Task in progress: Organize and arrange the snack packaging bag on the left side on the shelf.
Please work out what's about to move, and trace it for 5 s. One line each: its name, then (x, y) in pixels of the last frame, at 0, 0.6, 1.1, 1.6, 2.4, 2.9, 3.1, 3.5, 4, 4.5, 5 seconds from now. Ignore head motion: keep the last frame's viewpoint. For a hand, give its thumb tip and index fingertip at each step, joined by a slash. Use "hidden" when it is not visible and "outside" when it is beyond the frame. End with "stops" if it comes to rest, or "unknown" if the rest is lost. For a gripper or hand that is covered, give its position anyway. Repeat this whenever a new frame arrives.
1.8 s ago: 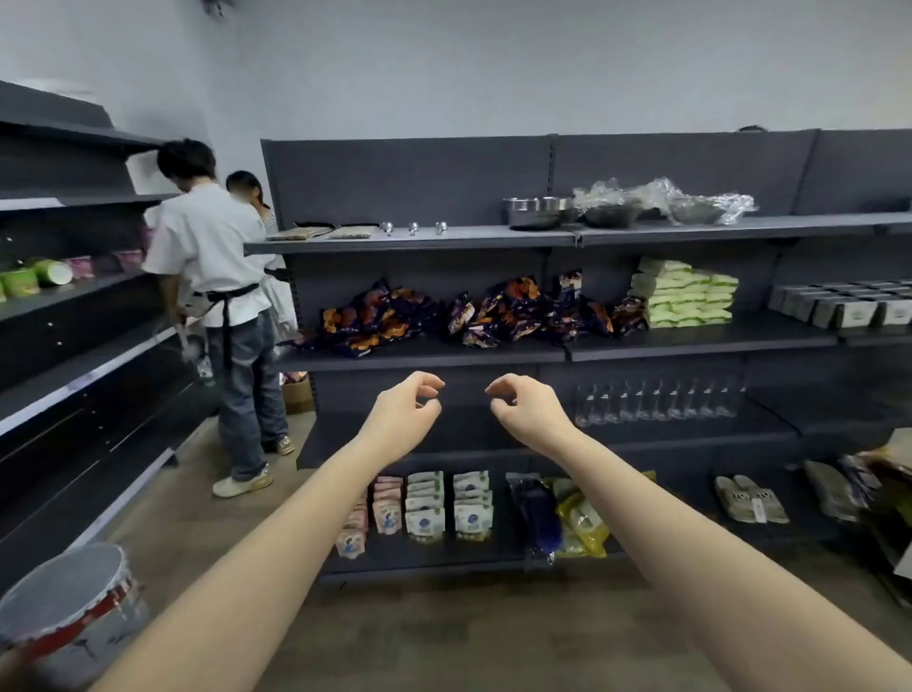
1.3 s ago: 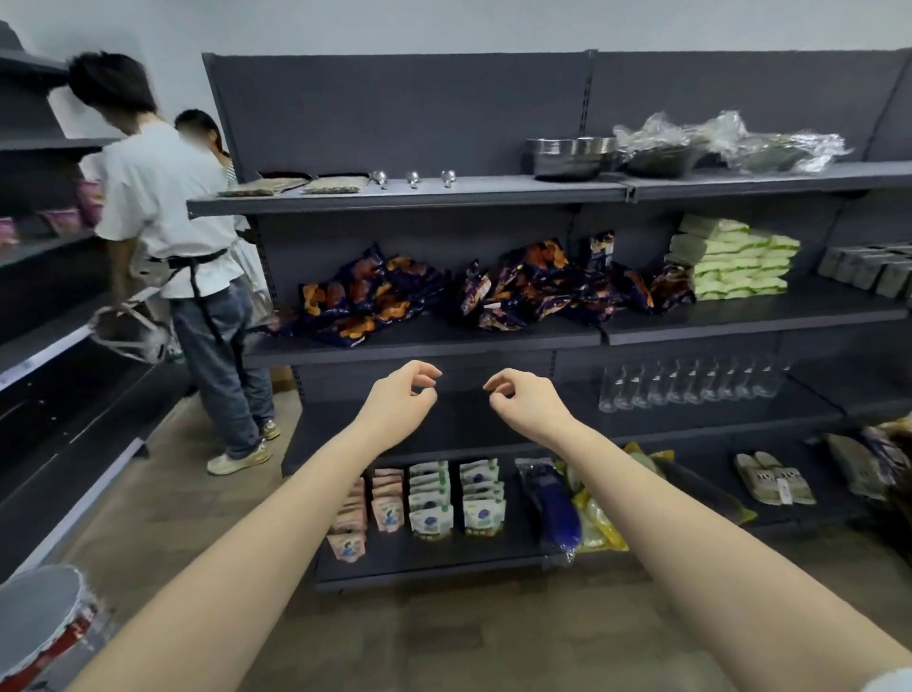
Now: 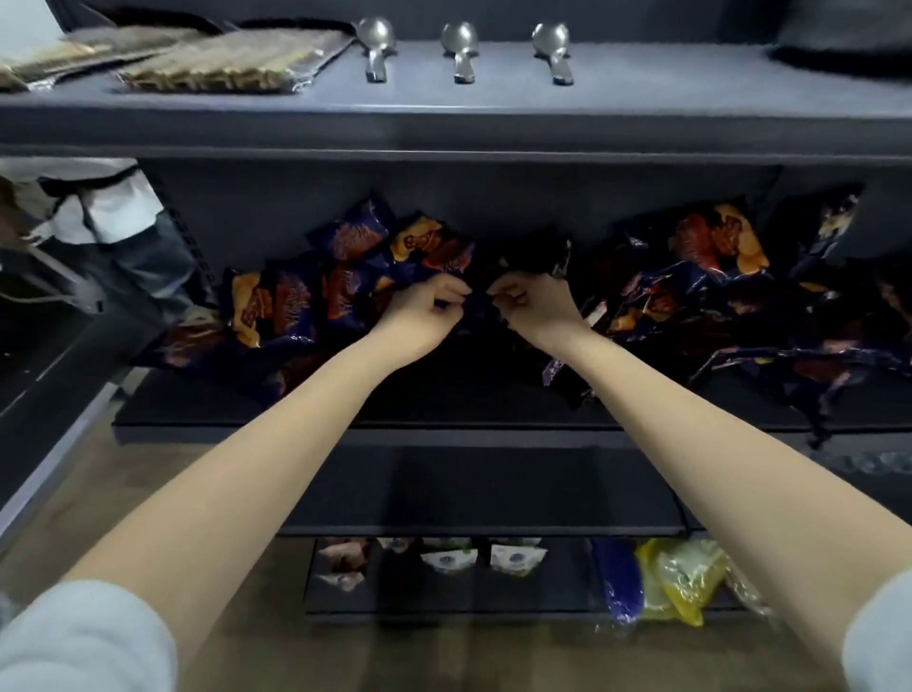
blue chip bag: (185, 347) (185, 347) (195, 341) (213, 342) (172, 342) (178, 265) (175, 265) (223, 256) (244, 270) (209, 252) (209, 252)
blue chip bag: (289, 378) (289, 378) (289, 378) (289, 378) (289, 378) (289, 378) (289, 378) (289, 378) (289, 378) (289, 378) (301, 403)
left hand: (455, 305)/(471, 292) (209, 263)/(230, 249) (202, 331)/(174, 311) (211, 337)/(176, 302) (184, 318)/(196, 279) (176, 300)/(183, 296) (174, 301)/(166, 288) (214, 288)/(207, 275) (232, 301)/(208, 291) (274, 298)/(281, 264) (308, 386)/(282, 336)
right hand: (507, 296)/(487, 296) (269, 255)/(254, 251) (216, 336)/(216, 307) (271, 338)/(267, 311) (192, 326)/(198, 299) (213, 288)/(219, 278) (214, 285)/(217, 279) (259, 337)/(261, 310) (263, 335)/(263, 313) (302, 278)/(295, 253) (330, 358)/(323, 337)

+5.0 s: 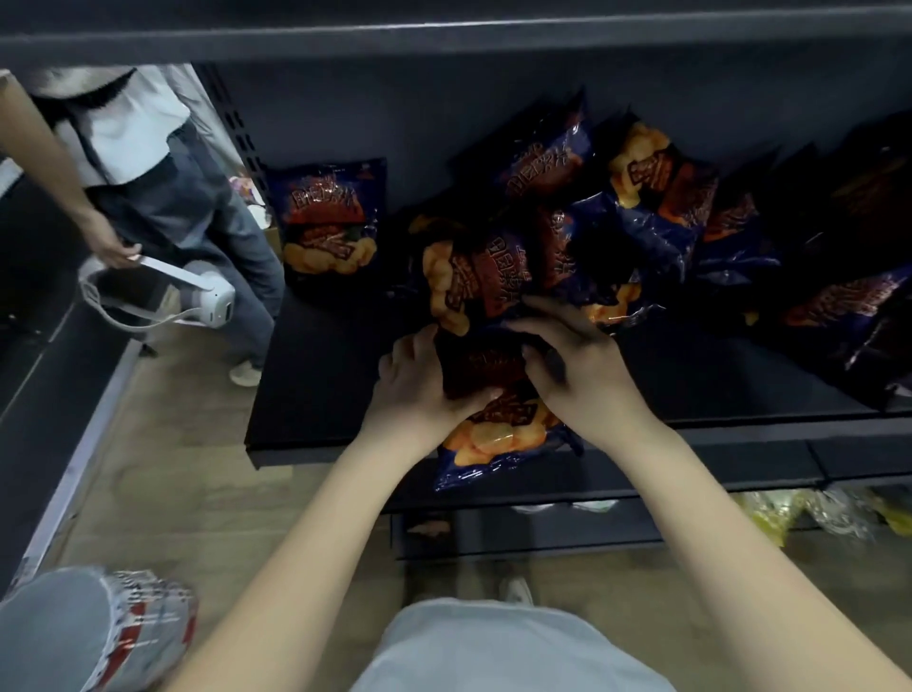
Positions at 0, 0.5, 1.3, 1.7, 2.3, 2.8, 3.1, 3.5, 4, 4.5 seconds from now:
blue chip bag: (496, 414) (481, 417) (371, 456) (276, 382) (316, 275) (326, 255) (321, 261) (311, 241) stops
blue chip bag: (475, 281) (475, 281) (475, 281) (475, 281) (475, 281) (475, 281) (475, 281) (450, 298) (489, 313) (459, 375)
left hand: (499, 389)/(437, 318) (456, 367)/(430, 346) (349, 441)/(310, 391) (264, 404)/(206, 362) (306, 319)/(266, 265) (315, 284)/(287, 239) (341, 320)/(296, 258) (449, 316)/(426, 263) (454, 306)/(401, 283) (419, 333)/(383, 312)
right hand: (528, 352)/(511, 323) (521, 368)/(497, 351) (428, 322)/(415, 309) (293, 345)/(318, 282) (327, 299)/(346, 267) (406, 313)/(398, 261) (468, 348)/(463, 307) (515, 377)/(520, 325) (522, 354)/(530, 313) (500, 328)/(502, 265)

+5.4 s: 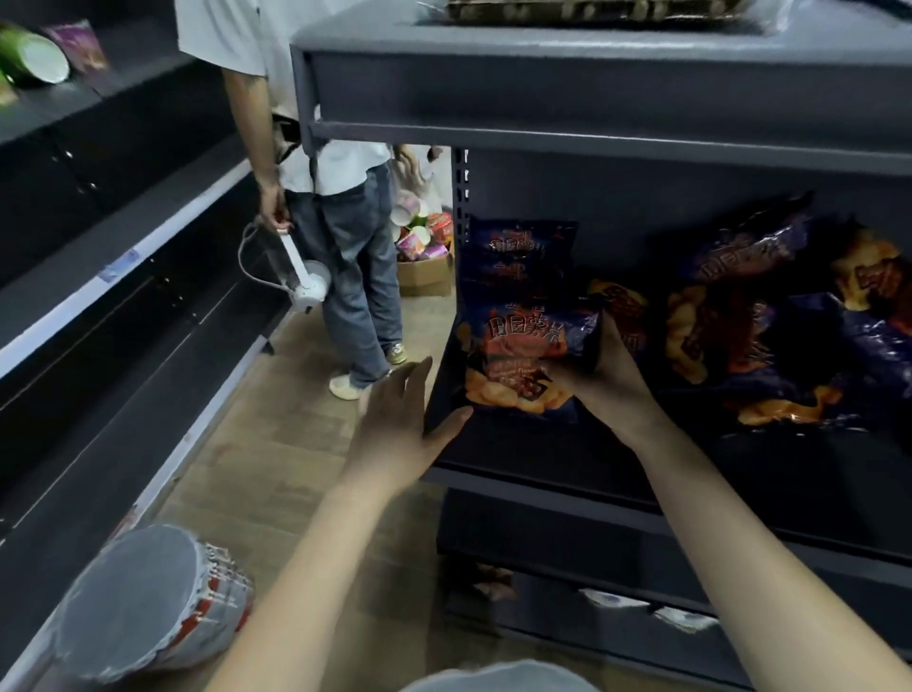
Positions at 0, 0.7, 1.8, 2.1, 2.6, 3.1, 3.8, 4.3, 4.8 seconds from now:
blue chip bag: (523, 357) (493, 345) (504, 326) stops
blue chip bag: (720, 335) (720, 335) (724, 338) (731, 344) (773, 375) (738, 398) (589, 443) (501, 435) (494, 403)
left hand: (471, 407)/(427, 357) (469, 437)/(433, 372) (696, 398)/(661, 356) (693, 395)/(657, 359) (721, 418)/(689, 385) (666, 391)/(622, 367) (553, 386)/(554, 379) (466, 417)/(453, 383) (455, 394)/(453, 357)
right hand: (539, 369)/(561, 311) (513, 355)/(566, 304) (820, 425)/(850, 396) (811, 429)/(838, 395) (844, 394)/(854, 380) (769, 403)/(766, 382) (597, 412)/(587, 372) (504, 419)/(529, 379) (511, 391)/(557, 349)

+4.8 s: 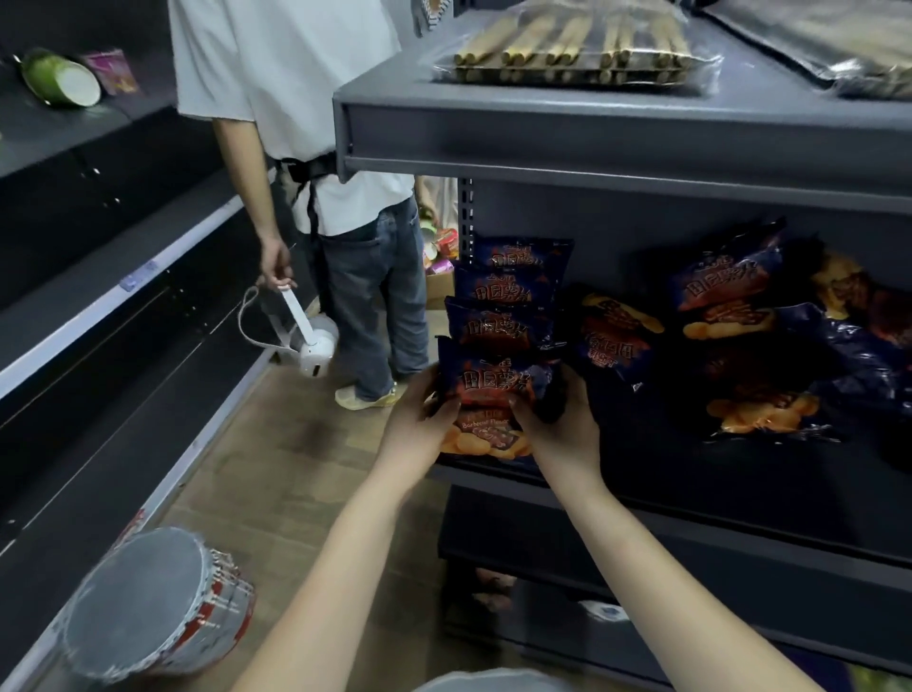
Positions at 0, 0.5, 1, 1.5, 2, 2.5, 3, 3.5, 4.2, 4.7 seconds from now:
blue chip bag: (616, 337) (616, 337) (616, 337) (616, 337) (618, 333) (635, 322) (652, 323) (670, 414) (683, 343) (600, 320)
left hand: (458, 395)/(457, 362) (453, 393)/(468, 357) (453, 393)/(450, 352) (518, 357)/(520, 304) (617, 379)/(590, 363) (627, 357)/(634, 350) (648, 356)/(621, 337) (652, 390)/(645, 379) (652, 440)/(638, 403) (656, 436)/(639, 403)
right hand: (510, 393)/(553, 356) (508, 396)/(550, 369) (510, 396)/(551, 372) (636, 350)/(641, 334) (636, 401)/(634, 351) (644, 397)/(644, 352) (691, 394)/(677, 361) (687, 404)/(683, 359) (712, 342)/(749, 319) (628, 318)/(644, 305)

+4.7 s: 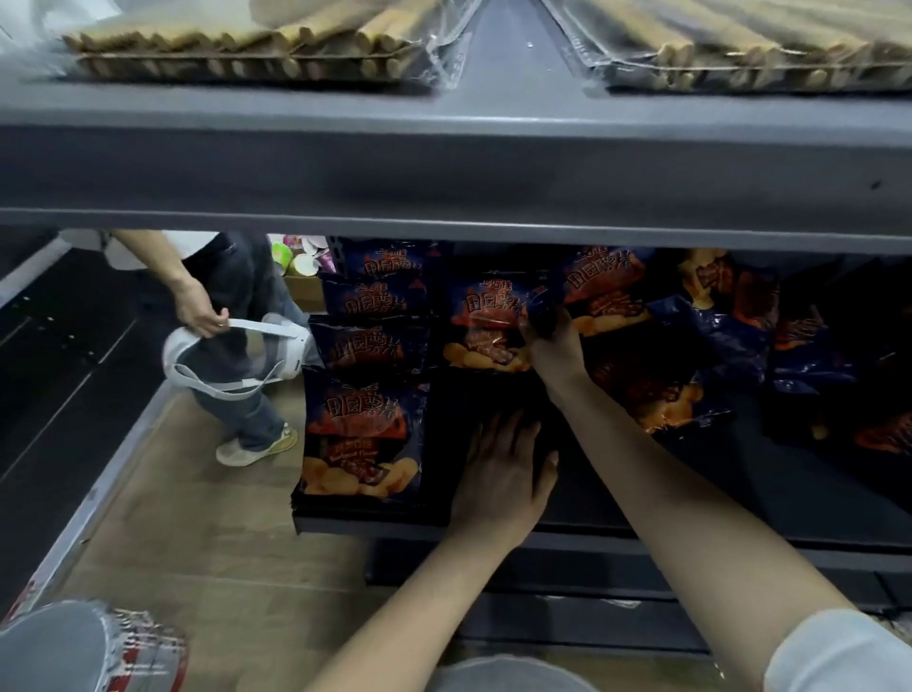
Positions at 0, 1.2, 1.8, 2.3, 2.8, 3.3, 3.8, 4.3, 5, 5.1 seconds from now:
blue chip bag: (493, 322) (508, 261) stops
blue chip bag: (658, 394) (658, 394) (658, 394) (645, 399) (630, 437) (596, 443) (557, 454) (519, 365) (503, 331) (498, 330)
left hand: (550, 447)/(534, 411) (547, 450)/(534, 418) (544, 450)/(531, 419) (541, 452)/(531, 425) (552, 454)/(532, 404) (565, 454)/(517, 374) (520, 461)/(474, 381) (510, 477)/(489, 410) (514, 478)/(508, 427) (516, 477)/(508, 427)
right hand: (519, 318)/(536, 301) (564, 345)/(557, 314) (546, 381)/(538, 345) (639, 437)/(637, 398) (610, 505)/(612, 450) (588, 533)/(574, 485) (567, 484)/(586, 435) (531, 390)/(544, 357) (525, 352)/(554, 318) (516, 358)/(553, 317)

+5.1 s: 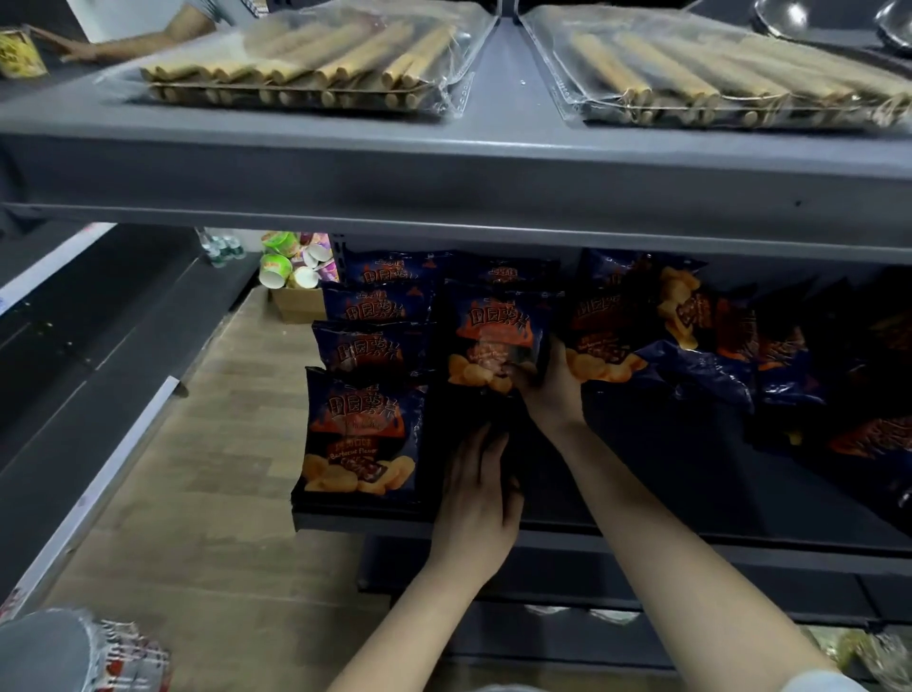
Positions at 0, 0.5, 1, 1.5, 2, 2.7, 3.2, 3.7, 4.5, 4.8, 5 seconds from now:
blue chip bag: (604, 338) (604, 338) (604, 338) (604, 338) (651, 381) (659, 372) (673, 346) (529, 356) (543, 409) (516, 377) (476, 379)
blue chip bag: (705, 318) (705, 318) (681, 340) (709, 379) (709, 393) (703, 433) (706, 437) (650, 431) stops
left hand: (509, 478)/(502, 430) (510, 478)/(503, 431) (539, 469)/(543, 427) (587, 407)/(564, 361) (623, 411)/(584, 371) (615, 401)/(591, 403) (579, 370)/(556, 351) (470, 387)/(444, 373) (476, 448)/(461, 416) (499, 495)/(503, 460) (512, 498)/(505, 465)
right hand: (510, 365)/(546, 328) (516, 375)/(570, 324) (635, 417)/(631, 395) (641, 449)/(649, 405) (681, 466)/(683, 440) (702, 495)/(684, 477) (687, 505)/(716, 540) (616, 466)/(568, 453) (540, 406)/(555, 351) (523, 373)/(541, 343) (485, 379)/(512, 352)

